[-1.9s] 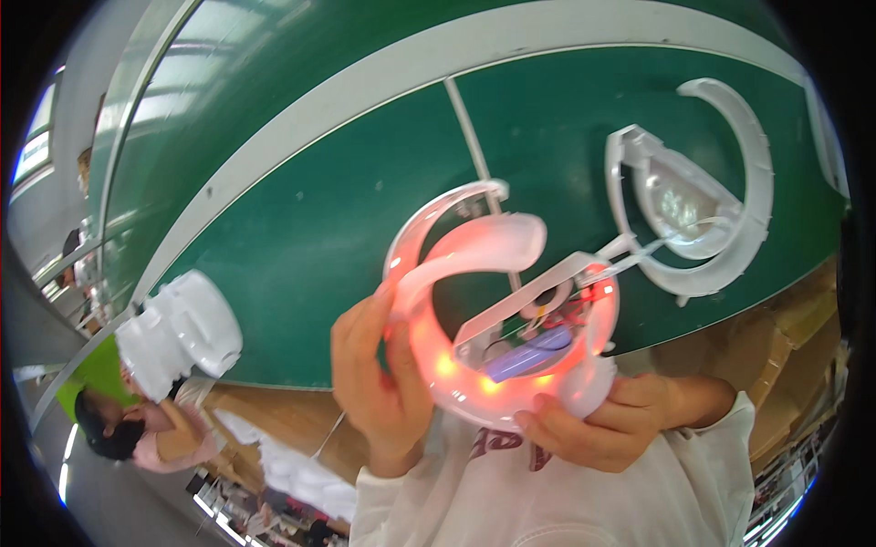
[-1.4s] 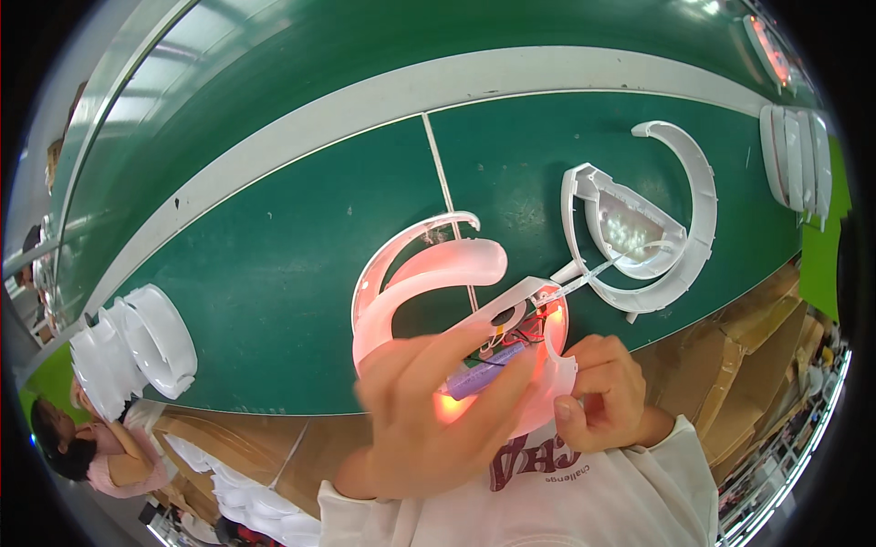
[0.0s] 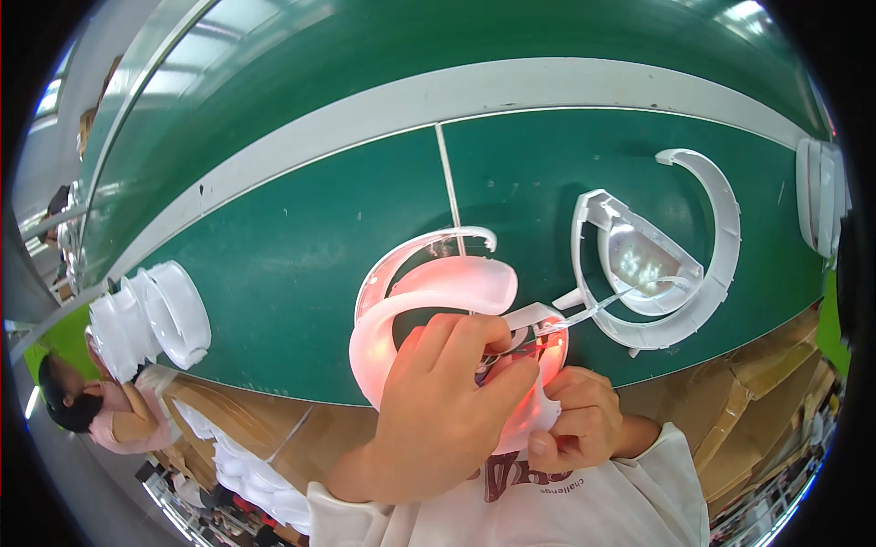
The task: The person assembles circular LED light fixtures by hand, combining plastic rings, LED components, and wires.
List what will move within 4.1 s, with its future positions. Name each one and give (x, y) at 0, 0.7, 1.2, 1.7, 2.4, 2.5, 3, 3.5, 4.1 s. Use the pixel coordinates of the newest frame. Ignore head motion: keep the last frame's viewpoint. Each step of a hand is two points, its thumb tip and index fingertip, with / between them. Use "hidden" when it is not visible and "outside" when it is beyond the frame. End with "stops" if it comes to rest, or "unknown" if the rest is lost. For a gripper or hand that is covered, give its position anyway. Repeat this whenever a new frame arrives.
glowing G-shaped lamp body with diffuser and battery: (458, 315) (455, 318) (463, 321) (463, 325) (461, 306) (456, 304) (471, 324) (464, 353) (493, 400)
left hand: (504, 395)/(513, 364) (496, 412)/(520, 370) (503, 394)/(519, 365) (504, 374)/(515, 360) (511, 377)/(532, 340) (513, 372)/(527, 341) (493, 377)/(509, 347) (402, 317)/(385, 268) (425, 365)/(390, 374)
right hand: (512, 428)/(545, 424) (510, 435)/(545, 426) (508, 423)/(539, 420) (508, 417)/(539, 418) (519, 414)/(545, 414) (518, 417)/(544, 417) (523, 413)/(553, 416) (537, 386)/(566, 346) (547, 339)/(515, 294)

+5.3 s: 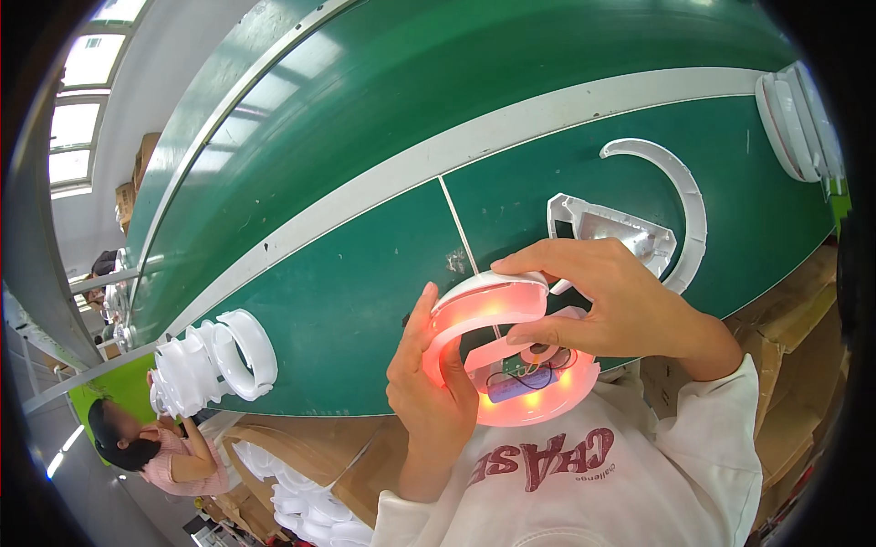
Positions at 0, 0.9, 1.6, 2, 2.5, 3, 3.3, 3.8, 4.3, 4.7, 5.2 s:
glowing G-shaped lamp body with diffuser and battery: (512, 356) (512, 361) (521, 371) (504, 353) (493, 356) (505, 345) (534, 351) (507, 363) (495, 358) (477, 367) (485, 357)
left hand: (453, 336)/(425, 328) (463, 308)/(463, 270) (473, 301)/(469, 279) (418, 343)/(408, 252) (425, 372)/(417, 332) (403, 409)/(412, 334) (465, 449)/(456, 375) (378, 371)/(433, 336) (382, 337)/(436, 326) (384, 341)/(434, 335) (397, 329)/(441, 325)
right hand: (519, 337)/(507, 278) (589, 381)/(614, 260) (558, 368)/(558, 294) (566, 356)/(570, 282) (563, 364)/(562, 295) (589, 345)/(578, 284) (626, 328)/(587, 283) (598, 351)/(583, 284) (585, 361)/(604, 317) (537, 355)/(518, 332) (540, 341)/(518, 320)

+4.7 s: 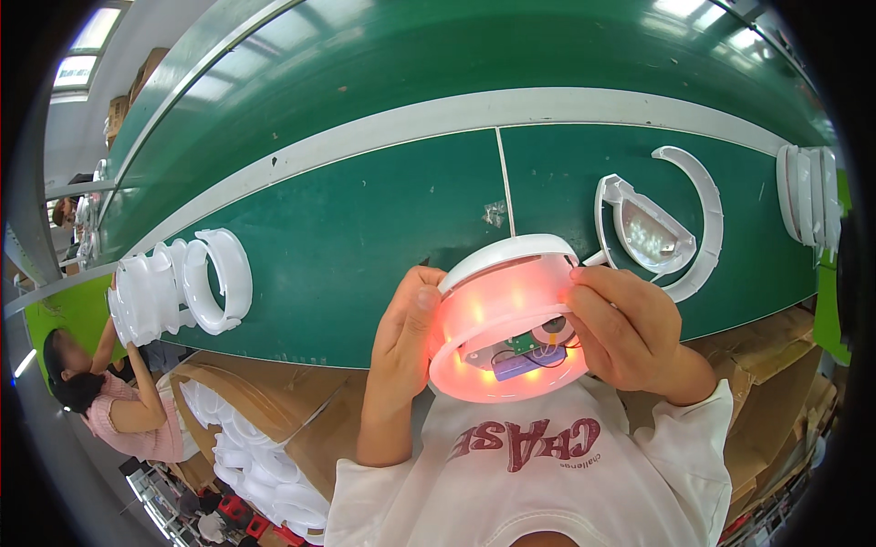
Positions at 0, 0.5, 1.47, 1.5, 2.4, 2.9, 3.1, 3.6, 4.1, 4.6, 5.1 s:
glowing G-shaped lamp body with diffuser and battery: (508, 323) (518, 315) (517, 334) (517, 335) (519, 331) (518, 331) (499, 330) (497, 320) (504, 300) (488, 289) (490, 289)
left hand: (408, 279)/(454, 286) (425, 268)/(466, 277) (429, 291)/(482, 274) (428, 292)/(481, 274) (440, 308)/(475, 272) (459, 311)/(472, 266) (441, 296)/(457, 258) (443, 290)/(431, 255) (539, 333)/(538, 310) (529, 328)/(535, 295) (536, 314)/(537, 296)
right hand: (568, 321)/(570, 288) (573, 307)/(572, 277) (550, 306)/(556, 242) (551, 305)/(555, 241) (566, 281)/(561, 260) (545, 289)/(521, 248) (566, 280)/(550, 225) (590, 330)/(589, 301) (571, 320)/(574, 282) (568, 326)/(567, 290) (571, 333)/(567, 301)

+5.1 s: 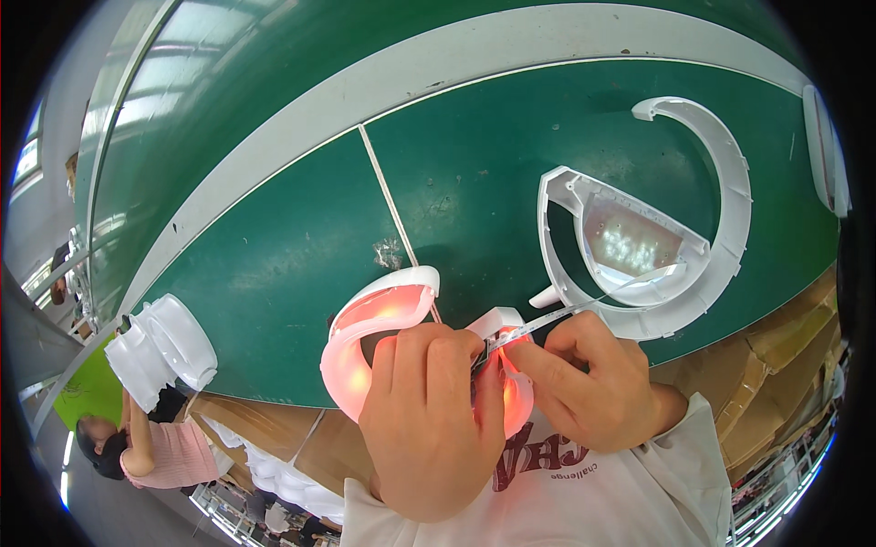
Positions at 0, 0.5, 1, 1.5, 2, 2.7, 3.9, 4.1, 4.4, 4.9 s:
glowing G-shaped lamp body with diffuser and battery: (418, 335) (414, 335) (435, 370) (431, 356) (430, 351) (435, 356) (435, 366) (435, 366) (433, 364) (430, 350)
left hand: (480, 359)/(470, 350) (472, 359)/(465, 350) (449, 404)/(457, 394) (480, 384)/(482, 361) (468, 394)/(489, 387) (469, 388)/(482, 379) (462, 417)/(472, 407) (466, 404)/(456, 387) (470, 403)/(450, 385) (460, 409)/(443, 372)
right hand: (531, 371)/(516, 346) (531, 374)/(519, 351) (547, 408)/(543, 387) (526, 393)/(511, 377) (520, 392)/(505, 382) (517, 404)/(501, 379) (524, 397)/(505, 378) (513, 403)/(499, 389) (471, 432)/(470, 388) (445, 420)/(484, 377)

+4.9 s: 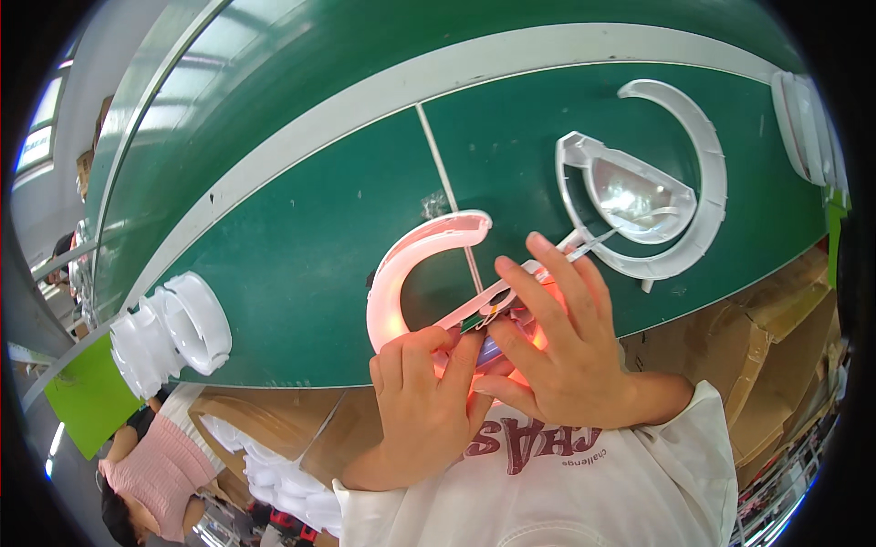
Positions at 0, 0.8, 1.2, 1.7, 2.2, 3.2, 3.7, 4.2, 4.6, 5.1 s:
glowing G-shaped lamp body with diffuser and battery: (463, 309) (497, 352) (493, 358) (489, 350) (525, 364) (408, 448) (280, 5) hidden hidden hidden
white G-shaped lamp cover with display: (639, 187) (639, 187) (639, 187) (639, 187) (639, 187) (656, 268) hidden hidden hidden hidden
nested pair of translucent white diffuser rings: hidden hidden hidden hidden hidden (258, 518) (258, 518) (258, 518) (271, 457) (200, 476)
left hand: (488, 376)/(473, 334) (482, 351)/(447, 328) (487, 356)/(456, 337) (481, 359)/(455, 336) (475, 360)/(443, 331) (511, 367)/(476, 329) (389, 2)/(355, 17) (263, 370)/(216, 369) (285, 452)/(278, 458) (234, 430)/(202, 417)
right hand: (478, 376)/(513, 332) (607, 337)/(619, 313) (541, 356)/(538, 334) (538, 353)/(534, 331) (528, 358)/(531, 332) (661, 241)/(672, 206) outside unknown

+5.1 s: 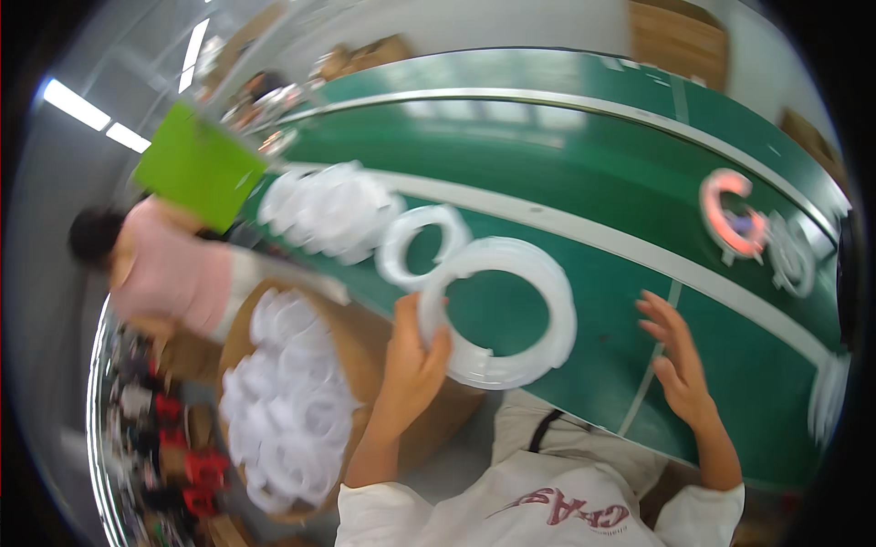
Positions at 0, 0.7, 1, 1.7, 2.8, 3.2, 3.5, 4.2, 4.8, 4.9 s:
nested pair of translucent white diffuser rings: (497, 313) (677, 270) (682, 269) (668, 274) (644, 295) (401, 241) (411, 235) (421, 232) stops
bunch of translucent white diffuser rings: (296, 328) (296, 328) (296, 328) (296, 328) (296, 328) (296, 328) (296, 328) (306, 325) (267, 316) (314, 316)
left hand: (431, 328)/(418, 294) (618, 283)/(621, 241) (618, 286)/(612, 226) (610, 291)/(606, 234) (608, 282)/(598, 257) (373, 255)/(371, 257) (373, 259)/(362, 263) (288, 327)/(265, 329) (249, 335)/(238, 327) (279, 330)/(271, 314)
right hand: (661, 357)/(658, 302) (714, 310)/(708, 281) (728, 315)/(720, 282) (719, 308)/(708, 280) (703, 332)/(697, 299) (685, 332)/(672, 310) (690, 327)/(676, 312) (692, 321)/(677, 317) (681, 335)/(675, 331) (681, 337)/(674, 332)

